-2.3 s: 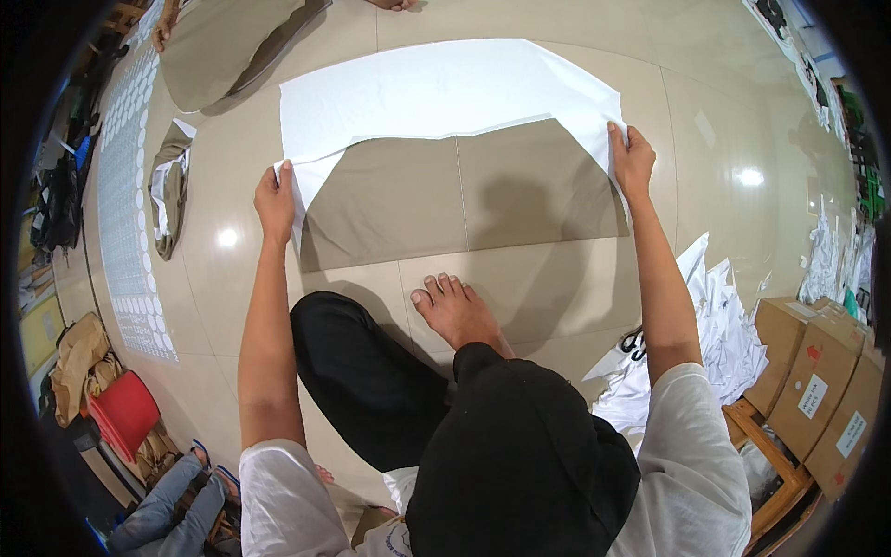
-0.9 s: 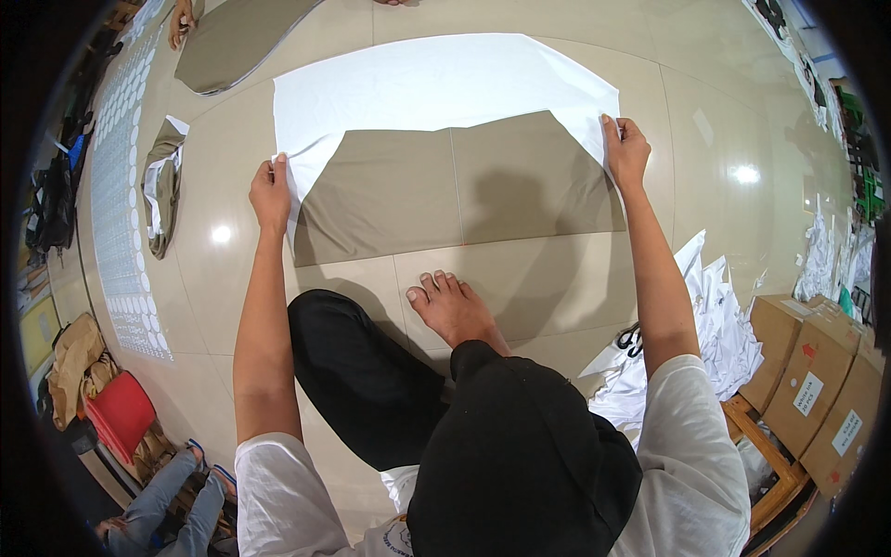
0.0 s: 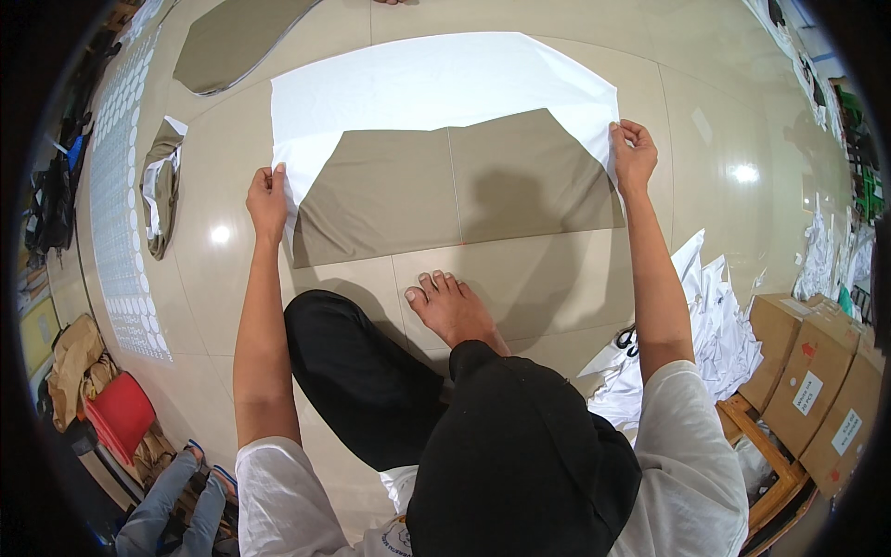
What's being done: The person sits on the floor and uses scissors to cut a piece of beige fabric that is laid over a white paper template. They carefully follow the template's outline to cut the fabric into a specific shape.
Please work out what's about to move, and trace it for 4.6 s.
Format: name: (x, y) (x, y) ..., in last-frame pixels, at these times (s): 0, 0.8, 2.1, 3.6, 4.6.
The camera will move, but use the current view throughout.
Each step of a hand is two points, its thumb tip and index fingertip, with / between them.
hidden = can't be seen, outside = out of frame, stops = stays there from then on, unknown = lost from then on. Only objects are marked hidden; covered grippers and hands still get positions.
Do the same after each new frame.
black tailor scissors: (626, 340) (626, 340) (626, 340) (676, 342) (599, 327)
beige and white fabric panel: (448, 139) (447, 140) (501, 147) stops
left hand: (280, 164)/(281, 177) (278, 167)/(279, 176) (481, 186)/(464, 143) (478, 188)/(461, 146) (478, 182)/(448, 143)
right hand: (611, 124)/(620, 124) (605, 111)/(622, 108) (652, 177)/(663, 189) (651, 354)/(648, 355) (566, 348)/(572, 349)

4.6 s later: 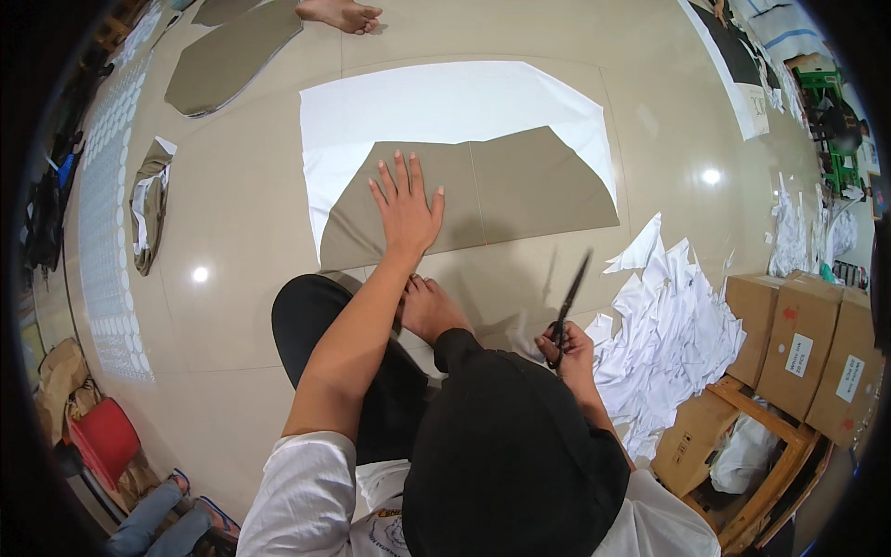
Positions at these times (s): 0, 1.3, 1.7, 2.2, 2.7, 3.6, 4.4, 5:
black tailor scissors: (565, 308) (493, 279) (493, 277) (492, 278) (492, 281) (492, 282) (492, 270) (489, 264)
right hand: (538, 338)/(544, 339) (484, 298)/(488, 313) (484, 297)/(489, 313) (483, 298)/(489, 314) (484, 300)/(492, 317) (483, 305)/(491, 320) (483, 292)/(488, 306) (479, 286)/(487, 300)

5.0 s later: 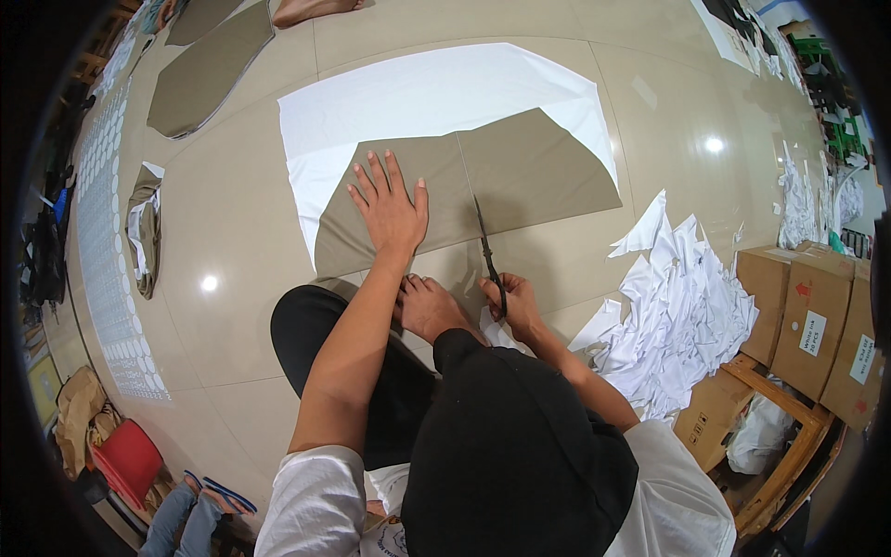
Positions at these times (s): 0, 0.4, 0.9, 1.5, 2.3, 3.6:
black tailor scissors: (489, 256) (488, 259) (488, 258) (485, 239) (483, 238) (481, 219)
right hand: (480, 279)/(490, 293) (481, 284)/(490, 297) (481, 284)/(490, 298) (477, 259)/(487, 275) (475, 262)/(487, 275) (473, 242)/(484, 257)

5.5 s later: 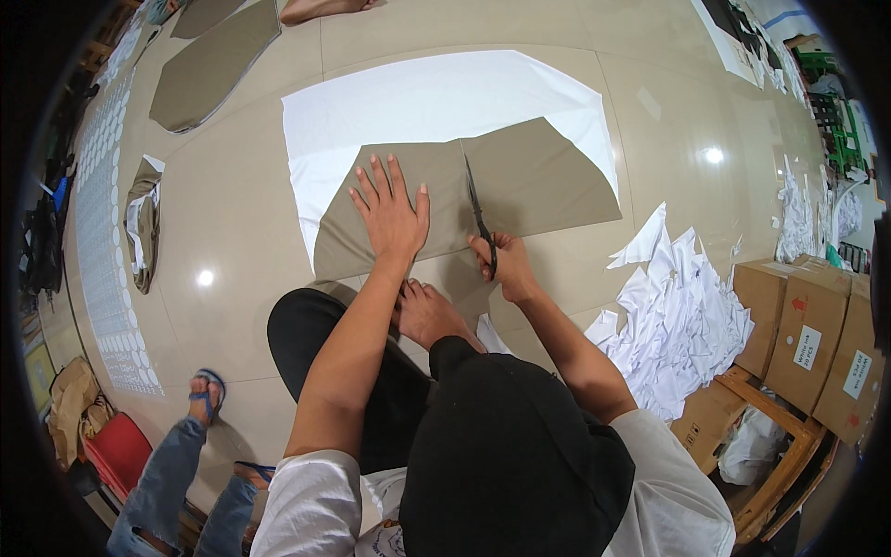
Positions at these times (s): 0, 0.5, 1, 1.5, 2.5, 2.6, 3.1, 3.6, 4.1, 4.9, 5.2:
black tailor scissors: (479, 214) (478, 214) (477, 207) (475, 201) (475, 191) (475, 189) (474, 186) (474, 188) (473, 174) (465, 138) (461, 125)
right hand: (470, 237)/(482, 251) (470, 239)/(482, 253) (470, 228)/(481, 245) (468, 222)/(479, 237) (468, 209)/(478, 227) (467, 207)/(477, 223) (466, 205)/(476, 220) (466, 208)/(478, 220) (467, 190)/(477, 211) (456, 151)/(468, 170) (451, 136)/(462, 156)

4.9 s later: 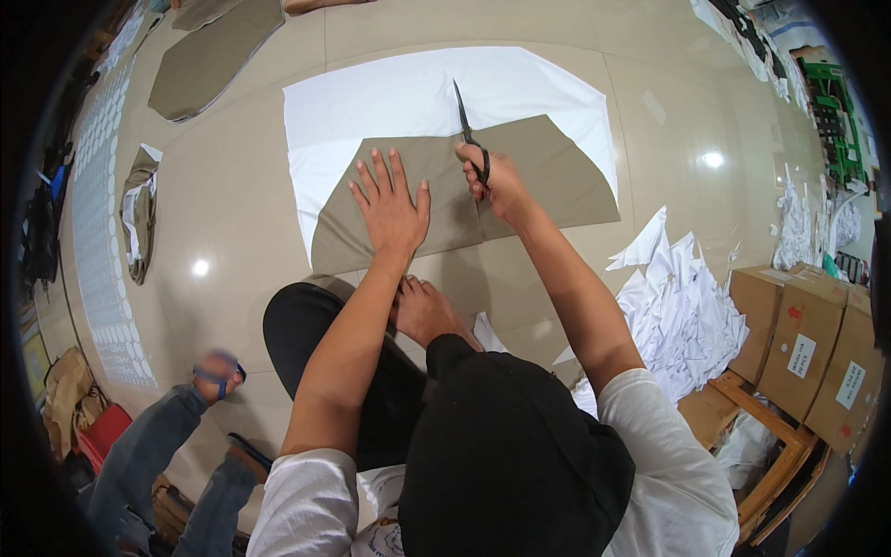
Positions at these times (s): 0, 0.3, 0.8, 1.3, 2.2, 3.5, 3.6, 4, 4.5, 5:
black tailor scissors: (468, 135) (464, 121) (455, 85) (541, 91) (632, 196) (560, 257) (557, 262) (558, 252) (556, 158) (566, 147)
beige and white fabric panel: (455, 149) (455, 149) (455, 149) (528, 139) (536, 138) (461, 156) (464, 154) (469, 151) stops
beige and white fabric half piece: hidden hidden hidden (361, 151) (254, 185) stops
right hand: (459, 147)/(470, 167) (454, 132)/(465, 153) (444, 99)/(455, 112) (519, 108)/(530, 126) (611, 211)/(626, 220) (546, 280)/(562, 281) (543, 284)/(560, 285) (543, 273)/(561, 274) (535, 178)/(569, 181) (547, 169)/(579, 167)

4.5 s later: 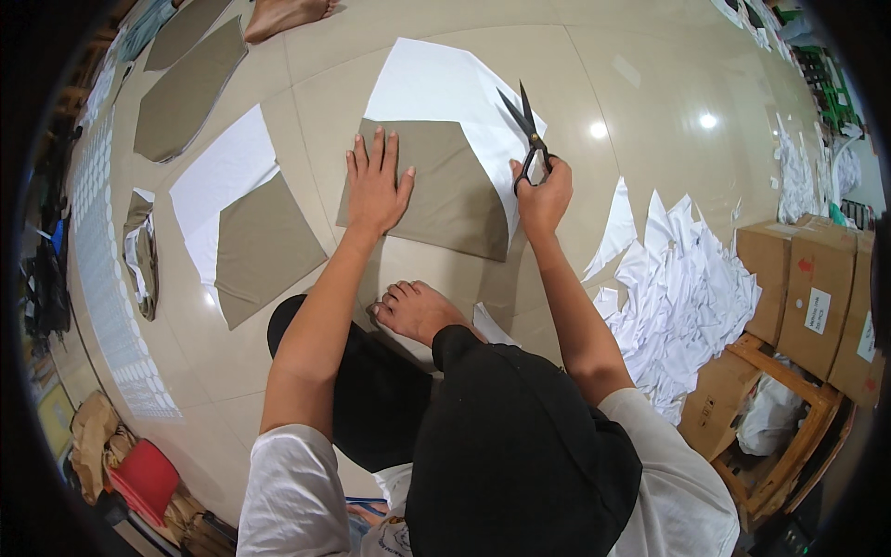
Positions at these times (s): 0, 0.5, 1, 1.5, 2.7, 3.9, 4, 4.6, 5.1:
black tailor scissors: (533, 139) (542, 127) (569, 154) (514, 108) (506, 106) (485, 123) (455, 137) (416, 143) (379, 172)
beige and white fabric panel: (444, 145) (450, 148) (453, 150) (429, 168) stops
left hand: (410, 170)/(391, 134) (384, 181)/(366, 181) (371, 181)/(366, 192) (345, 197)/(330, 195) (349, 178)/(343, 180) (369, 188)/(353, 173) (394, 192)/(375, 166) (420, 204)/(408, 172) (406, 202)/(387, 169)
right hand: (514, 163)/(550, 161) (526, 151)/(558, 144) (550, 177)/(572, 180) (513, 140)/(527, 127) (516, 138)/(520, 125) (491, 156)/(501, 138) (461, 168)/(472, 152) (434, 170)/(444, 153) (408, 197)/(412, 175)

